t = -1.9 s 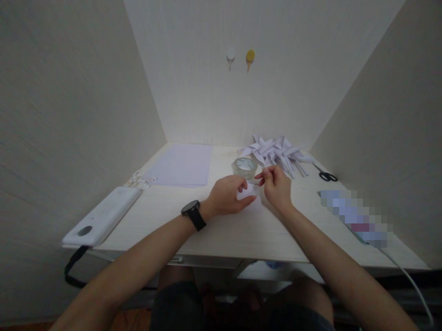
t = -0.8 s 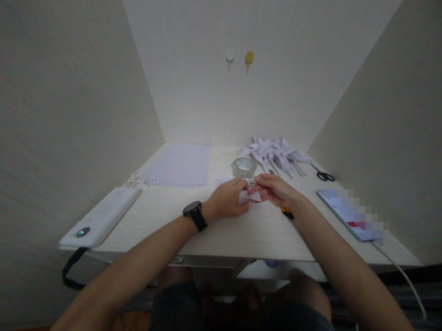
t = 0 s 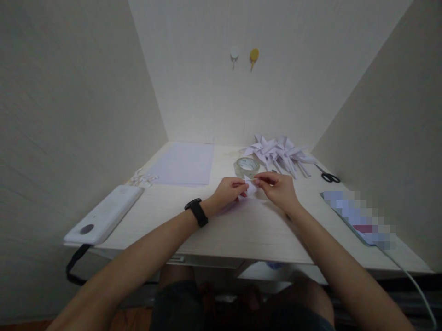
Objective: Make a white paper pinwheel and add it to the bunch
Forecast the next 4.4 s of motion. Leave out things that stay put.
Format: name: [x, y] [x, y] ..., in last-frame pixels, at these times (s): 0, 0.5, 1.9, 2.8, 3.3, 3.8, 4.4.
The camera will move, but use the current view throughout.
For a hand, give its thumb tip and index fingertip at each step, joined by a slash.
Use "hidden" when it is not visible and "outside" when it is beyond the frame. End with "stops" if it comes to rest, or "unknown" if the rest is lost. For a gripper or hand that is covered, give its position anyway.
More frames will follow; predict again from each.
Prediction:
right hand: [256, 180]/[254, 179] [255, 182]/[253, 182] [252, 186]/[252, 187] [248, 190]/[248, 178] [248, 192]/[246, 182] [252, 195]/[250, 185] [252, 191]/[251, 187]

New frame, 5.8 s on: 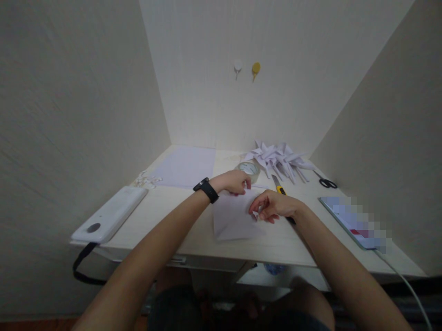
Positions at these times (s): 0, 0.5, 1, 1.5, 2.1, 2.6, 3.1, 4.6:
white paper pinwheel sheet: [235, 215] [235, 222] [229, 209] [232, 204] [235, 208] [234, 209] [234, 207] [231, 201]
left hand: [241, 194]/[249, 190] [235, 203]/[237, 198] [233, 187]/[241, 191] [236, 190]/[245, 189] [242, 196]/[244, 185] [242, 197]/[244, 186] [242, 198]/[244, 185] [237, 187]/[230, 179]
right hand: [259, 221]/[248, 214] [259, 222]/[251, 215] [251, 218]/[244, 209] [251, 205]/[250, 195] [247, 208]/[249, 200] [246, 208]/[249, 200] [245, 206]/[247, 197] [245, 215]/[239, 221]

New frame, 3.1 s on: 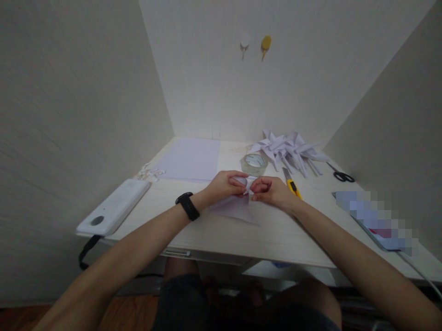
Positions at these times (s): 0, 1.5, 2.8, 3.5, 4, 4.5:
left hand: [247, 192]/[249, 179] [241, 180]/[234, 172] [247, 188]/[247, 182] [247, 188]/[247, 182] [247, 189]/[247, 184] [246, 193]/[245, 187]
right hand: [250, 200]/[252, 191] [250, 209]/[244, 216] [250, 194]/[252, 186] [250, 195]/[252, 189] [250, 195]/[252, 189] [247, 201]/[243, 184]

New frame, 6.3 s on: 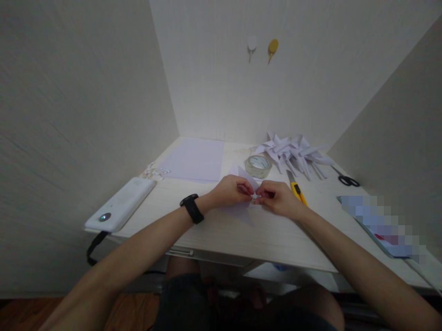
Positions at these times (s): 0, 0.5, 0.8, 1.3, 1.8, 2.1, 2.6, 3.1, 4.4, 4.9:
left hand: [252, 201]/[253, 195] [254, 201]/[248, 191] [249, 192]/[247, 187] [239, 178]/[240, 166] [239, 177]/[241, 173] [242, 177]/[242, 172] [238, 177]/[242, 173] [246, 180]/[248, 173] [248, 187]/[252, 181] [250, 187]/[252, 182]
right hand: [252, 200]/[257, 199] [253, 197]/[258, 195] [252, 199]/[256, 195] [253, 199]/[248, 190] [254, 200]/[249, 195] [254, 206]/[250, 200] [251, 201]/[251, 196] stops

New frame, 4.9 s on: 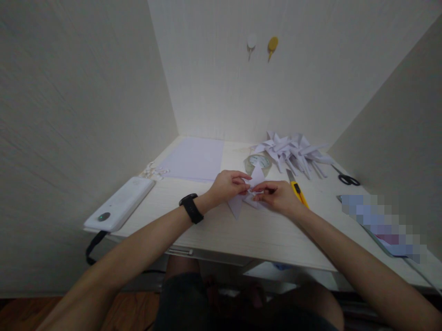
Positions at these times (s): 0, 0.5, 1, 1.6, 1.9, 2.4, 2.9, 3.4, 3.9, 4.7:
white paper pinwheel sheet: [249, 192] [249, 192] [249, 190] [249, 189] [250, 189] [250, 189] [251, 188] [252, 189] [253, 188] [249, 201]
left hand: [249, 187]/[251, 181] [249, 187]/[252, 182] [248, 188]/[251, 179] [249, 189]/[251, 177] [250, 189]/[251, 177] [250, 191]/[252, 179] [255, 195]/[254, 177] [254, 193]/[253, 176] [254, 192]/[253, 175] [251, 198]/[252, 176]
right hand: [251, 197]/[252, 193] [250, 197]/[251, 193] [251, 194]/[252, 188] [251, 196]/[252, 184] [251, 195]/[253, 185] [251, 193]/[254, 186] [252, 194]/[254, 184] [253, 192]/[256, 183] [256, 194]/[257, 183] [255, 196]/[253, 184]

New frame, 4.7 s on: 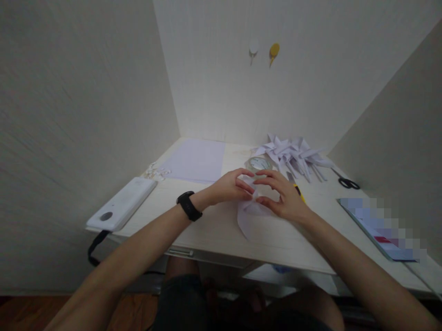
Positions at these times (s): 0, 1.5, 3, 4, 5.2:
white paper pinwheel sheet: [250, 203] [243, 205] [240, 206] [243, 198] [245, 193]
left hand: [252, 200]/[253, 178] [234, 195]/[239, 185] [245, 189]/[250, 189] [248, 180]/[247, 182] [246, 184]/[242, 175]
right hand: [256, 198]/[254, 186] [250, 212]/[243, 200] [246, 217]/[243, 211] [246, 203]/[242, 199] [253, 195]/[247, 194]

